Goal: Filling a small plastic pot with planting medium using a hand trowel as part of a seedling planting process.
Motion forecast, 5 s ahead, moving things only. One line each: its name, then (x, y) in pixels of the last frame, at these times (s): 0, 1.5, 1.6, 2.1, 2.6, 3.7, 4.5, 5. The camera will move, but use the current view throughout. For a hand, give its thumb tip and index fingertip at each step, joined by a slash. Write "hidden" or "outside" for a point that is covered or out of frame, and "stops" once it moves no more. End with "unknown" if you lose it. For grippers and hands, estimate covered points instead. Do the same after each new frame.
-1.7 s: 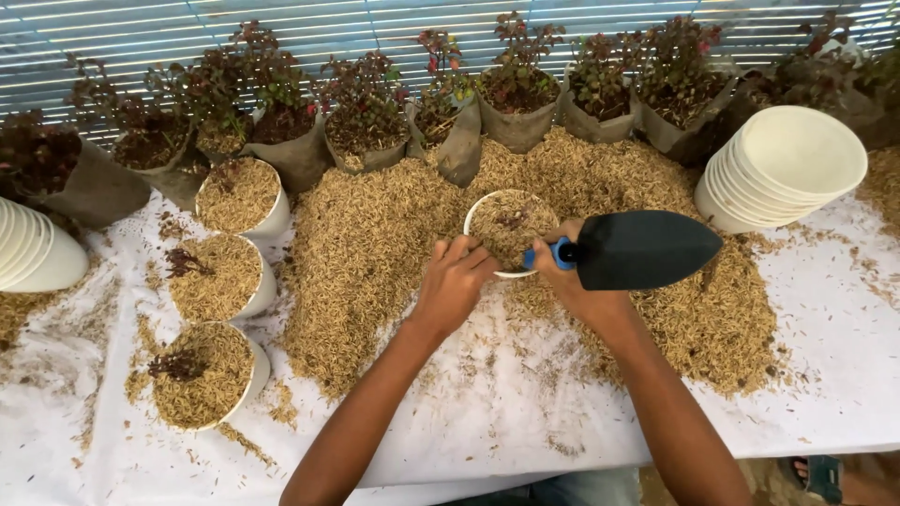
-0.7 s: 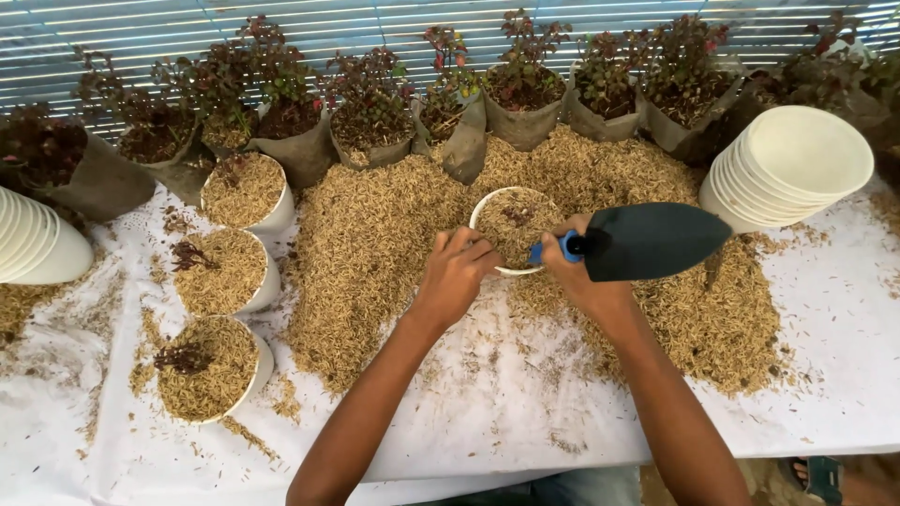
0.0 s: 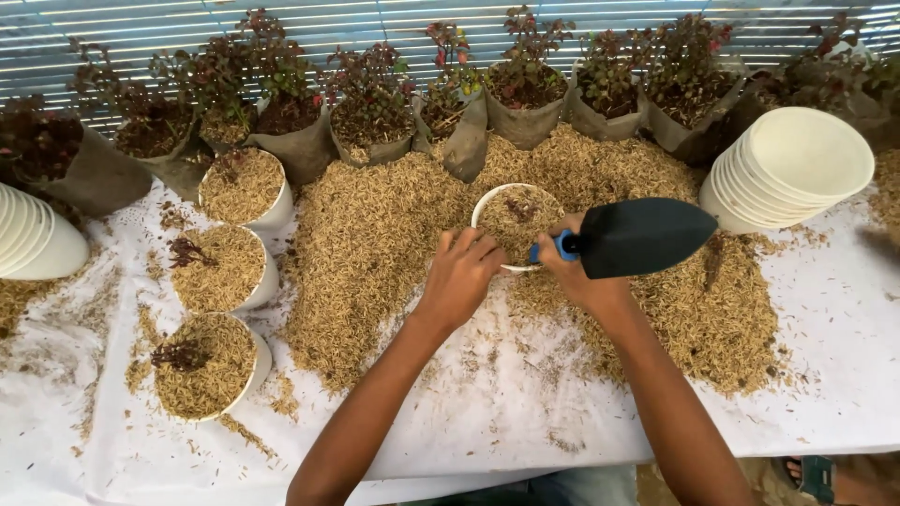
black hand trowel with blue handle: (623, 239) (640, 238) (632, 246) (631, 246) (642, 244) (646, 235) (651, 219) (632, 234)
left hand: (504, 267)/(499, 265) (511, 268)/(507, 265) (511, 270)/(507, 266) (519, 271)/(512, 267) (528, 273)/(523, 267) (513, 263)/(515, 259) (504, 255)/(499, 251) (522, 257)/(513, 256)
right hand: (540, 235)/(550, 235) (547, 226)/(566, 239) (543, 236)/(557, 242) (548, 220)/(572, 263) (553, 225)/(567, 253) (556, 218)/(569, 249) (564, 208)/(578, 239) (547, 214)/(555, 238)

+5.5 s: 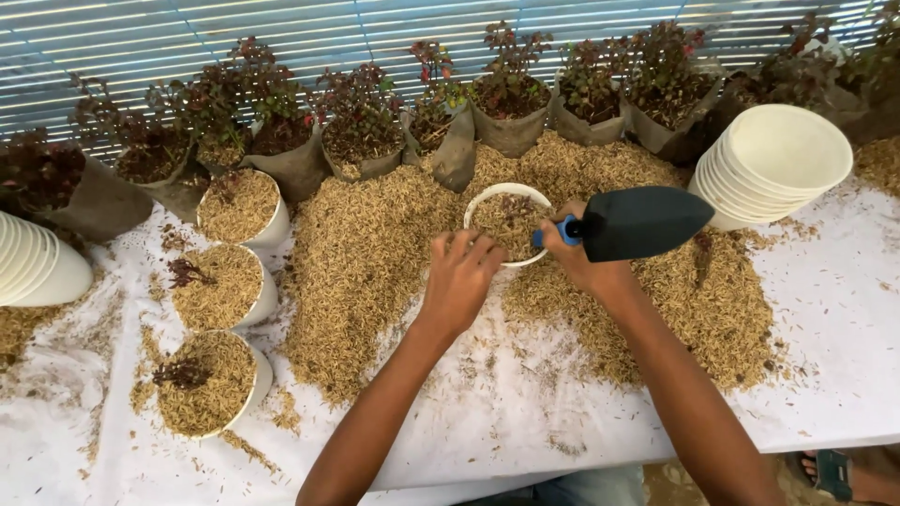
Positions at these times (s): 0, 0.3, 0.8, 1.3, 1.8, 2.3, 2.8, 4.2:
black hand trowel with blue handle: (623, 225) (619, 237) (646, 205) (628, 186) (644, 206) (618, 234) (643, 184) (634, 267)
left hand: (501, 266)/(502, 259) (517, 268)/(508, 265) (507, 266)/(507, 264) (514, 265)/(508, 264) (514, 267)/(508, 268) (515, 269)/(505, 266) (514, 268)/(510, 265) (470, 242)/(479, 235)
right hand: (541, 213)/(558, 246) (530, 222)/(559, 262) (556, 206)/(566, 215) (545, 187)/(555, 193) (553, 207)/(566, 210) (537, 224)/(550, 236) (553, 178)/(562, 182) (618, 322)/(626, 327)

